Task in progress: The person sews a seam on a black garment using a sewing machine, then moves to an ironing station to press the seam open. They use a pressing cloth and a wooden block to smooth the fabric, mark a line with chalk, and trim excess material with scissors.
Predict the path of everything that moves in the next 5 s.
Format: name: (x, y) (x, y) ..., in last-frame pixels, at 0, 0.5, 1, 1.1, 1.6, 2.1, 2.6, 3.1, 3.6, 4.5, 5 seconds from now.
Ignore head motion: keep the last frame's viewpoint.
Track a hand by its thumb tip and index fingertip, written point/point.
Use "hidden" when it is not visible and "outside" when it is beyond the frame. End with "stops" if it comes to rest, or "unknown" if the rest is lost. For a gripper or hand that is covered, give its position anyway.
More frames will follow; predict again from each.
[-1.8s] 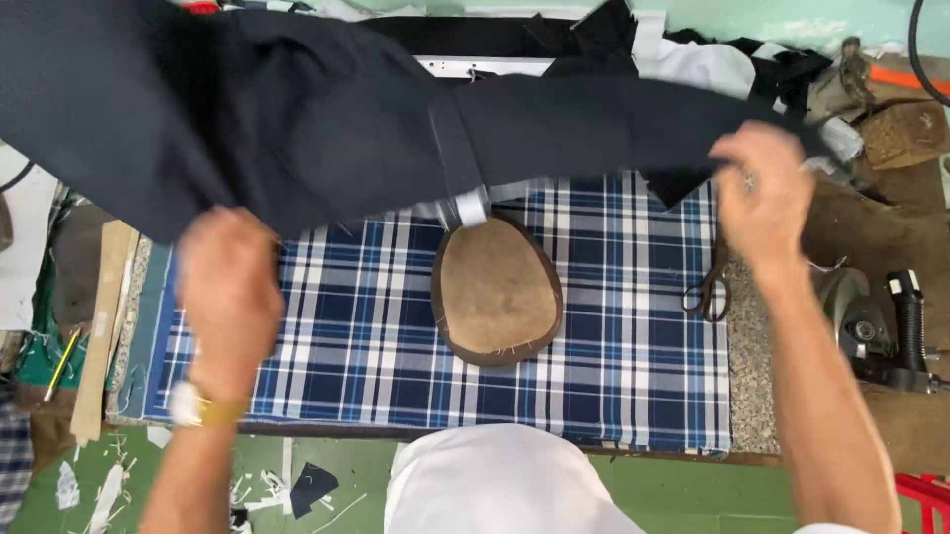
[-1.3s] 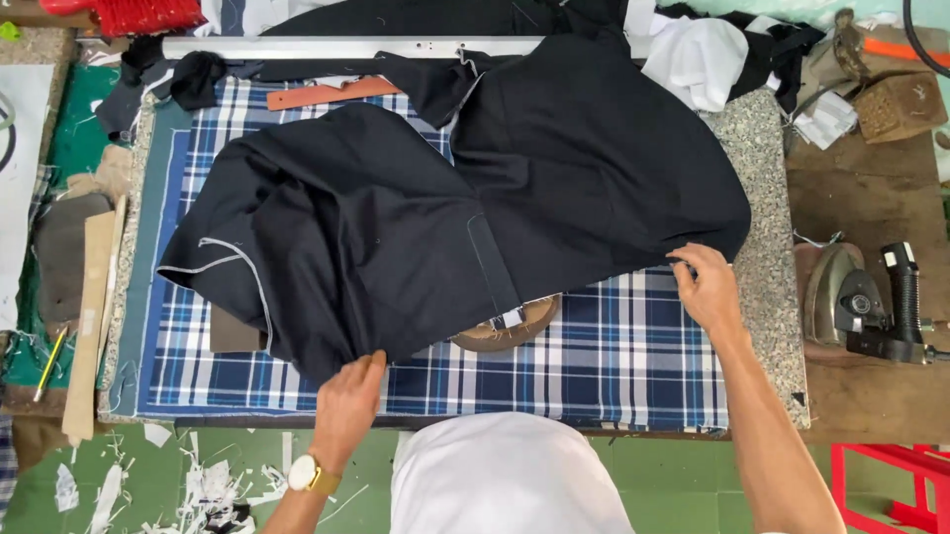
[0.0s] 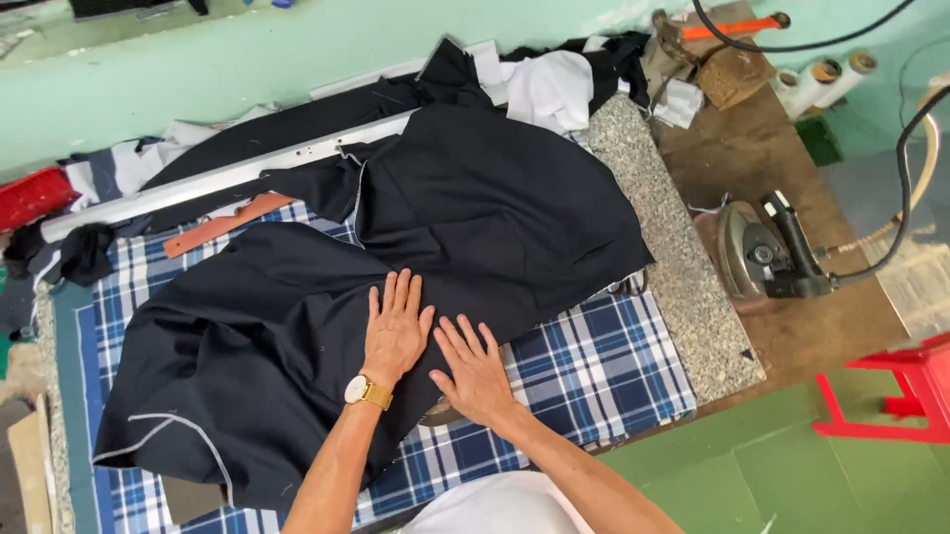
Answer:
white pressing cloth: (549, 92) (549, 92) (549, 92) (554, 93) (695, 171) (690, 384) (531, 330) (459, 317) (447, 330) (473, 334) (479, 336)
right hand: (429, 373)/(435, 330) (538, 242)/(535, 224) (571, 133)/(576, 124) (589, 118)/(591, 108) (726, 111)/(704, 115) (731, 384)/(733, 370) (666, 327)/(650, 298) (546, 426)/(523, 413) (444, 392)/(438, 357) (733, 288)/(731, 275) (760, 206)/(766, 211)

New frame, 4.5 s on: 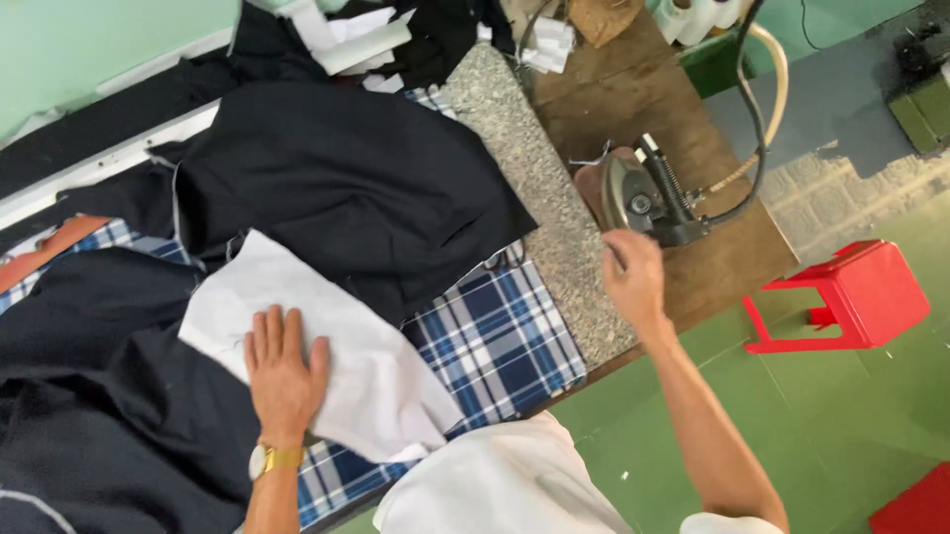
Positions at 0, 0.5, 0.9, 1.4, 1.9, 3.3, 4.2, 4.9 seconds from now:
white pressing cloth: (327, 349) (336, 349) (336, 360) (324, 378) stops
steam iron with black handle: (647, 196) (652, 201) (649, 213) (543, 276) (257, 373) (281, 314) (239, 334) (240, 329)
left hand: (326, 342)/(295, 312) (324, 342)/(297, 312) (311, 361)/(269, 335) (291, 415)/(223, 408) (283, 417)/(228, 412) (283, 414)/(224, 407) (288, 413)/(226, 406) (292, 414)/(229, 407)
right hand: (605, 250)/(601, 237) (629, 154)/(640, 157) (636, 165)/(652, 183) (511, 259)/(510, 214) (162, 370)/(190, 333) (206, 283)/(238, 259) (140, 318)/(183, 286) (144, 305)/(179, 283)

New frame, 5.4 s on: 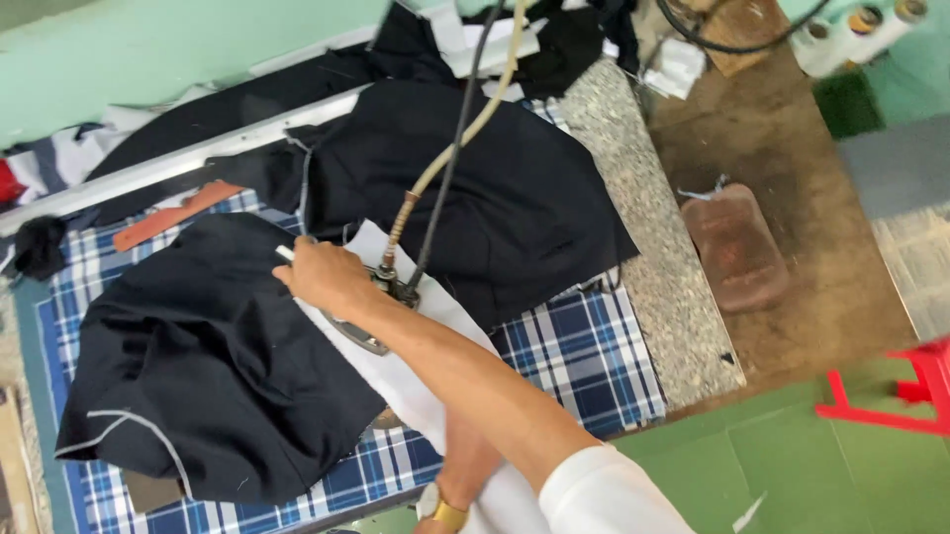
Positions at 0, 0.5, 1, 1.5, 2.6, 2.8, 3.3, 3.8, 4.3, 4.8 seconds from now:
steam iron with black handle: (353, 301) (349, 305) (344, 306) (338, 312) (356, 304) (358, 307) (349, 307) (330, 320) (329, 301) (328, 338)
brown rectangular block: (153, 491) (153, 491) (146, 478) (156, 475) (112, 497) (124, 507) (124, 507) (138, 491) (127, 492) (129, 483)
left hand: (451, 408)/(434, 380) (197, 471)/(153, 481) (177, 470)/(132, 464) (185, 470)/(128, 472) (194, 447)/(166, 453) (345, 350)/(310, 336) (346, 334)/(309, 310) (161, 481)/(129, 486) (166, 461)/(124, 483) (163, 459)/(122, 476)
right hand: (279, 271)/(305, 253) (286, 271)/(311, 250) (285, 268)/(314, 249) (283, 273)/(313, 273) (289, 273)/(323, 251) (288, 275)/(320, 253) (284, 277)/(316, 255) (266, 292)/(295, 264) (278, 263)/(287, 209) (271, 308)/(286, 286)

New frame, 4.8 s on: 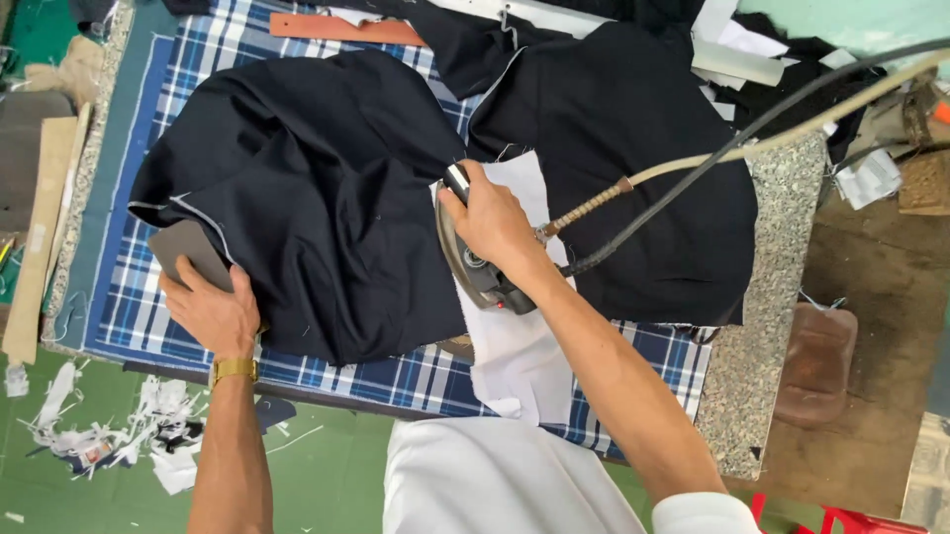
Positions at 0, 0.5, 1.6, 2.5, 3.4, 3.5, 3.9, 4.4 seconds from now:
steam iron with black handle: (482, 249) (491, 238) (588, 319) (850, 393) (846, 377) stops
brown rectangular block: (197, 267) (201, 274) (520, 231) (525, 246) stops
left hand: (230, 261)/(183, 254) (223, 275)/(179, 261) (538, 240)/(513, 199) (534, 254)/(518, 218) stops
right hand: (445, 188)/(458, 173) (457, 171)/(472, 161) (573, 281)/(572, 252) (879, 353)/(887, 348) (655, 378)/(651, 369) (638, 375)/(630, 373) (706, 369)/(711, 360) (829, 410)/(892, 397)

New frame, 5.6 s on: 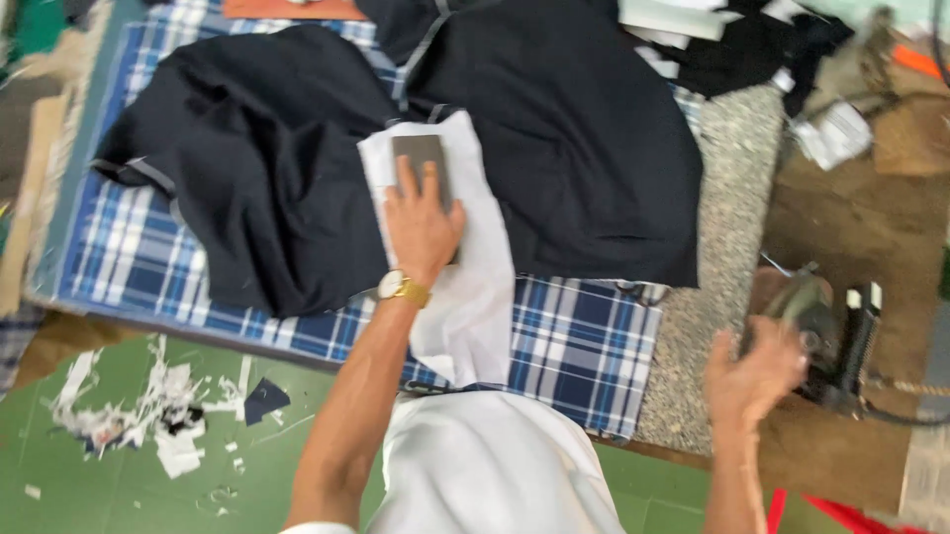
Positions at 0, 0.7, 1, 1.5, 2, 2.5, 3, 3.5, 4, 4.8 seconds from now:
white pressing cloth: (463, 260) (451, 239) (451, 241) (584, 206) (802, 112) stops
brown rectangular block: (423, 185) (177, 277) (149, 238) (147, 247) (147, 247) (147, 247) (148, 240) (133, 218) stops
left hand: (456, 203)/(428, 163) (202, 274)/(167, 258) (176, 244)/(142, 222) (271, 257)/(250, 238) (289, 293)/(266, 274) (267, 268)/(248, 251) (155, 253)/(132, 237) (206, 223)/(175, 202) (402, 236)/(391, 201) (416, 232)/(409, 200)
right hand: (723, 332)/(749, 327) (441, 316)/(454, 318) (445, 312)/(460, 330) (701, 180)/(682, 185) (566, 270)/(557, 269) (470, 288)/(468, 282) (473, 289)/(470, 284) (477, 299)/(471, 296) (455, 278)/(451, 252) (475, 31)/(482, 53)

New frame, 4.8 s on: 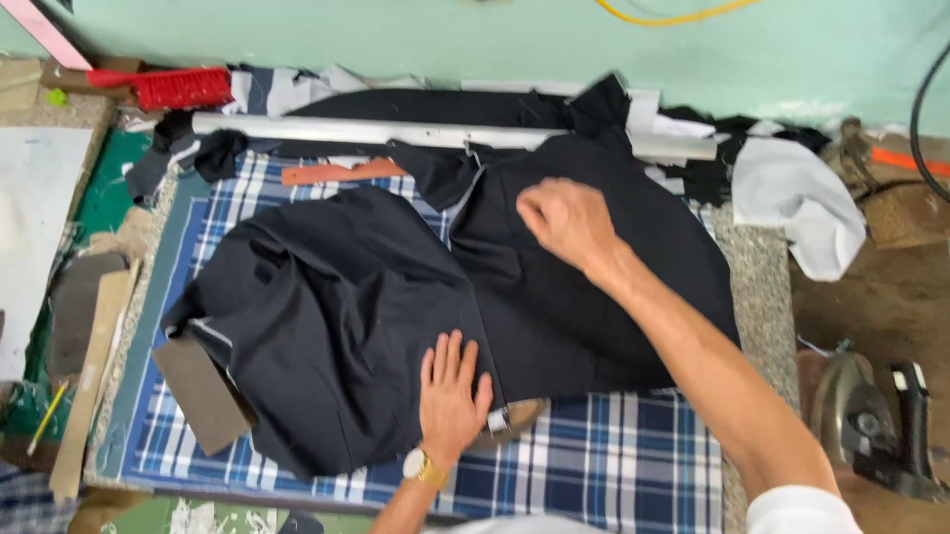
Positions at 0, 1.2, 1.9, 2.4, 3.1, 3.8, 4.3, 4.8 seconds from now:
blue tailor's chalk: hidden (495, 264) (554, 383) (536, 384) (518, 392) (524, 391) (517, 389) (514, 390)
left hand: (488, 376)/(475, 344) (477, 372)/(467, 342) (483, 390)/(477, 367) (485, 418)/(490, 397) (489, 422)/(497, 400) stops
right hand: (529, 204)/(536, 220) (492, 268)/(485, 256) (554, 391)/(550, 375) (533, 389)/(526, 375) (521, 395)/(512, 387) (522, 396)/(517, 388) (518, 392)/(511, 386) (516, 392)/(509, 385)

